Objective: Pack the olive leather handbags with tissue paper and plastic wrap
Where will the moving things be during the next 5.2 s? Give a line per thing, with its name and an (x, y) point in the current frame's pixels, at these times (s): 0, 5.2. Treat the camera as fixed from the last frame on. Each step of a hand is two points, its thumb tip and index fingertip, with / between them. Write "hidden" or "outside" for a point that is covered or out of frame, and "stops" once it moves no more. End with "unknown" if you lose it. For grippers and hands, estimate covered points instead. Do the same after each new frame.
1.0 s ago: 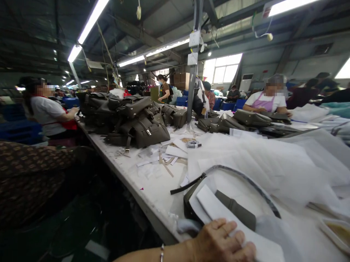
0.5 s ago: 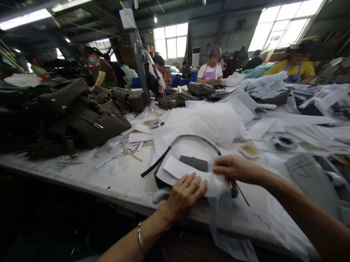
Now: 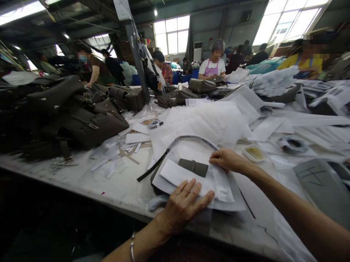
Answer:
translucent plastic wrap strip: (219, 188) (208, 186)
left hand: (200, 202)/(211, 193) (188, 191)/(200, 181)
right hand: (211, 161)/(212, 164) (220, 185)/(213, 185)

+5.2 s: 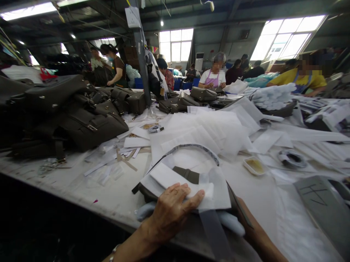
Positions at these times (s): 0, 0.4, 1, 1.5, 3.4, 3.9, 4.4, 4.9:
translucent plastic wrap strip: (211, 200) (218, 208) (224, 222) (223, 219) hidden hidden (221, 221) (226, 226)
left hand: (190, 204)/(202, 194) (194, 207)/(208, 197) (204, 207)/(216, 198) (205, 210)/(216, 201) unknown

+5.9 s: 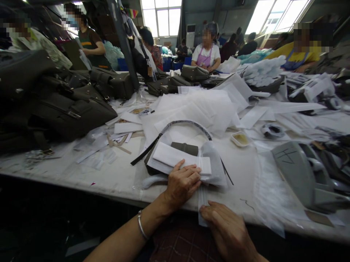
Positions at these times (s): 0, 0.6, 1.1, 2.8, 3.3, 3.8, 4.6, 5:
translucent plastic wrap strip: (205, 188) (202, 165) (201, 165) (208, 165) (205, 165) (203, 167) (202, 170) (202, 166)
left hand: (200, 180)/(201, 180) (201, 184)/(202, 179) (198, 174)/(203, 170) (202, 179)/(209, 173) (200, 178)/(209, 173) stops
right hand: (214, 217)/(202, 220) (202, 166)/(201, 171) (201, 164)/(203, 168) (334, 177)/(331, 183) outside (303, 203)/(298, 212) (195, 160)/(200, 163) (201, 148)/(197, 139)

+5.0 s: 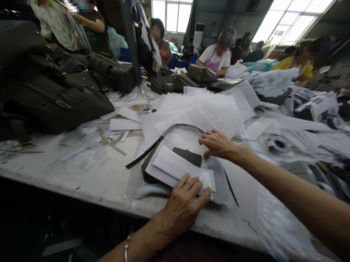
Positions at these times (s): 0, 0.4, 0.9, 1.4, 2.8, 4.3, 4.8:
olive handbag with white padding: (183, 168) (183, 168) (183, 168) (183, 168) (194, 170) (193, 176) (195, 173)
translucent plastic wrap strip: (205, 180) (205, 180) (205, 180) (205, 180) (205, 180) (220, 180) (219, 180)
left hand: (202, 198)/(211, 190) (203, 198)/(211, 191) (204, 198)/(212, 191) (202, 196)/(208, 188) (163, 180)/(169, 180) (166, 197)/(174, 184) (167, 184)/(174, 179)
right hand: (204, 157)/(201, 147) (203, 160)/(200, 145) (203, 161)/(203, 160) (205, 185)/(198, 174) (183, 181)/(187, 160) (178, 198)/(179, 174) (182, 187)/(178, 171)

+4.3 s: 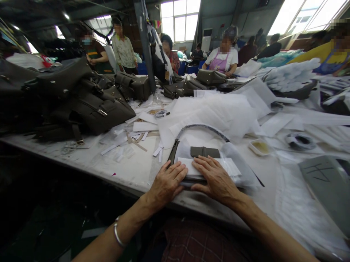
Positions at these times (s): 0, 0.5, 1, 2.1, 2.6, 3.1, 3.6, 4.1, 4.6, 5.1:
translucent plastic wrap strip: hidden hidden hidden hidden hidden hidden hidden hidden (302, 219) (194, 235)
left hand: (181, 183)/(188, 171) (182, 171)/(187, 167) (186, 183)/(193, 181) (184, 182)/(192, 176) (184, 181)/(192, 173) (183, 178)/(192, 172) (185, 176)/(192, 168) (186, 175)/(191, 170) stops
right hand: (192, 184)/(192, 164) (195, 176)/(191, 162) (198, 184)/(195, 172) (279, 167)/(281, 169) (198, 181)/(192, 171) (196, 180)/(190, 169) (193, 171)/(191, 170) (299, 196)/(300, 198) (310, 216)/(314, 227) (198, 241)/(202, 249)

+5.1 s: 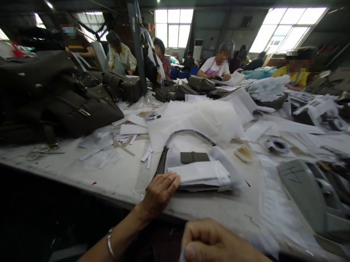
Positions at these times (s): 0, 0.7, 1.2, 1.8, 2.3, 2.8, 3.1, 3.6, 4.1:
olive handbag with white padding: (196, 170) (191, 170) (192, 169) (195, 170) (194, 149) (168, 139) (165, 135) (196, 168) (199, 169)
translucent plastic wrap strip: (221, 176) (219, 176) (217, 175) (211, 159) (205, 145) (171, 133) (169, 128) (222, 172) (225, 175)
translucent plastic wrap strip: (183, 252) (183, 177) (178, 175) (177, 181) (153, 170) (143, 169) (144, 167) (177, 173) (178, 187)
left hand: (176, 184)/(181, 178) (173, 186)/(178, 174) (173, 184)/(181, 177) (171, 183)/(179, 176) (153, 171)/(154, 156) (148, 169)/(140, 156) (149, 167)/(140, 153) (173, 180)/(177, 169) (173, 181)/(181, 170)
right hand: (188, 260)/outside (177, 144)/(180, 144) (181, 140)/(179, 140) (170, 145)/(172, 151) (202, 192)/(199, 193) (174, 148)/(171, 149) (177, 165)/(178, 170) (166, 197)/(169, 205) (182, 230)/(188, 238)

